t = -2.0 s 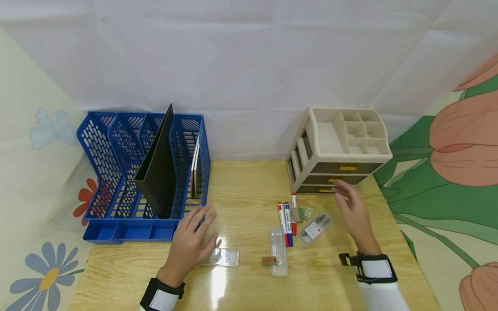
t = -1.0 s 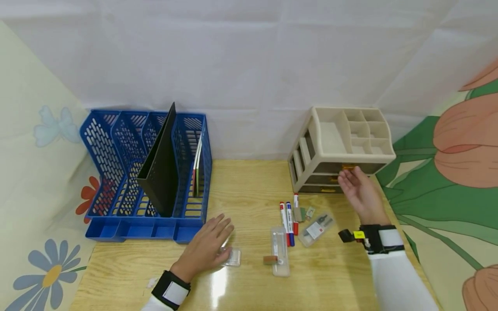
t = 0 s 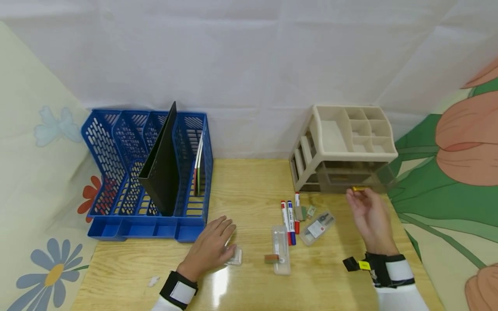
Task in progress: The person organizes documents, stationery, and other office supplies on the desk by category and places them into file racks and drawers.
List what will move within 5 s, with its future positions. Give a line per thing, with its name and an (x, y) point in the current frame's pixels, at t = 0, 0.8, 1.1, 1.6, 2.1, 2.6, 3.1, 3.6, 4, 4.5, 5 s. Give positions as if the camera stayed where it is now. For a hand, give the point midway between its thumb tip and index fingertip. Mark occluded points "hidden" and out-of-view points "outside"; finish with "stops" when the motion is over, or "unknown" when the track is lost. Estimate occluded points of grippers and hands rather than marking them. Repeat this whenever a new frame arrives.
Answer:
orange and green eraser: (272, 258) (272, 258) (272, 258) (272, 258) (272, 258) (272, 258) (270, 259) (270, 256) (280, 245) (296, 229) (315, 209)
left hand: (244, 237) (247, 233) (246, 232) (247, 227) (247, 225) (247, 222) (245, 220) (246, 219) (247, 218) (246, 216) (245, 223)
right hand: (374, 189) (380, 206) (381, 208) (365, 215) (329, 218) (282, 248) (276, 266) (280, 258) (287, 243) (302, 230) (328, 211)

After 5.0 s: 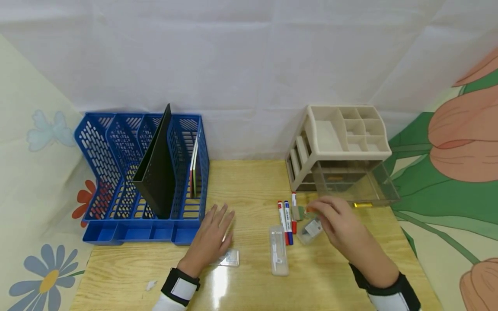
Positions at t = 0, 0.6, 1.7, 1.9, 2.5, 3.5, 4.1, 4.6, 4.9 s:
orange and green eraser: (310, 209) (336, 181) (330, 177) (330, 178) hidden (332, 178) stops
left hand: (242, 224) (245, 234) (243, 234) (244, 233) (244, 217) (245, 212) (246, 214) (246, 219) unknown
right hand: (323, 210) (349, 185) (338, 178) (337, 177) (336, 180) (291, 213) (301, 212) stops

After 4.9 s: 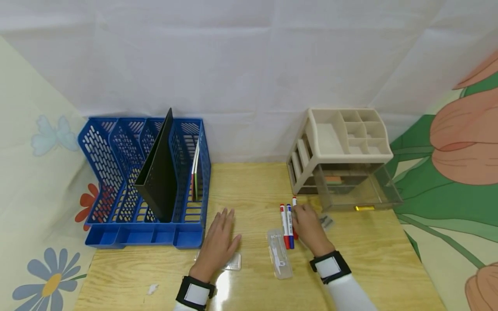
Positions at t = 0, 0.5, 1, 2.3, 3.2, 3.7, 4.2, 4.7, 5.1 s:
right hand: (303, 214) (298, 217) (304, 215) (360, 180) (361, 179) (364, 178) (355, 193) (336, 217) (312, 231)

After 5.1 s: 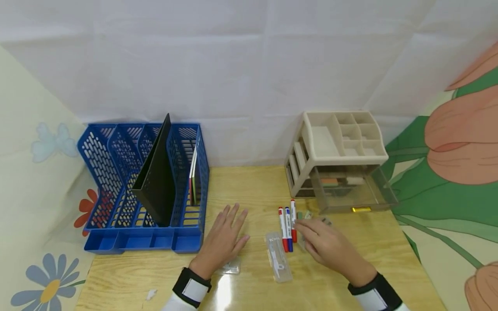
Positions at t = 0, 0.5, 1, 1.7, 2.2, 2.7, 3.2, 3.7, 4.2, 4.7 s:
small white eraser with printed label: (307, 215) (307, 217) (307, 218) (307, 217) (305, 226) (309, 225) (316, 222) (330, 199) (333, 188) (334, 191)
left hand: (258, 224) (260, 224) (268, 226) (272, 225) (269, 224) (268, 222) (271, 226) (266, 228) (257, 231) (254, 235)
right hand: (309, 233) (314, 223) (315, 219) (316, 218) (312, 226) (309, 232) (326, 223) (343, 197) (342, 189) (337, 194)

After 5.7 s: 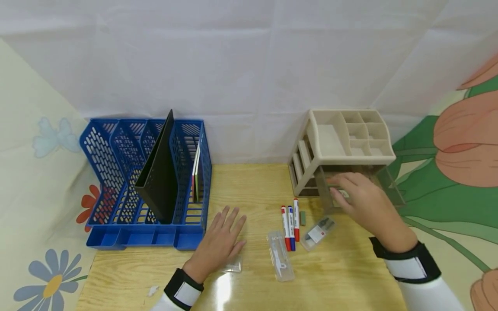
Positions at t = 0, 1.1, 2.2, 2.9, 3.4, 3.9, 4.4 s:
left hand: (256, 230) (275, 222) (285, 223) (283, 223) (279, 221) (279, 224) (278, 229)
right hand: (339, 186) (307, 239) (311, 214) (309, 213) (309, 227) (319, 237) (355, 208)

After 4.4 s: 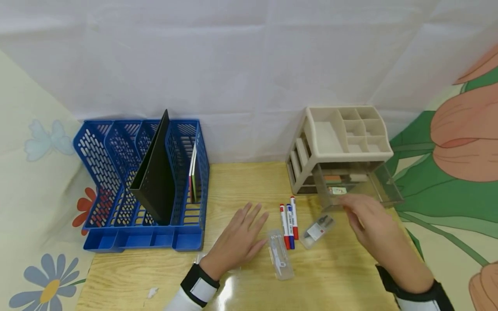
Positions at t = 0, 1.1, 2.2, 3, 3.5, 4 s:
left hand: (276, 228) (261, 235) (257, 233) (265, 228) (266, 233) (261, 235)
right hand: (353, 206) (364, 190) (369, 181) (392, 209) (382, 207) (376, 199)

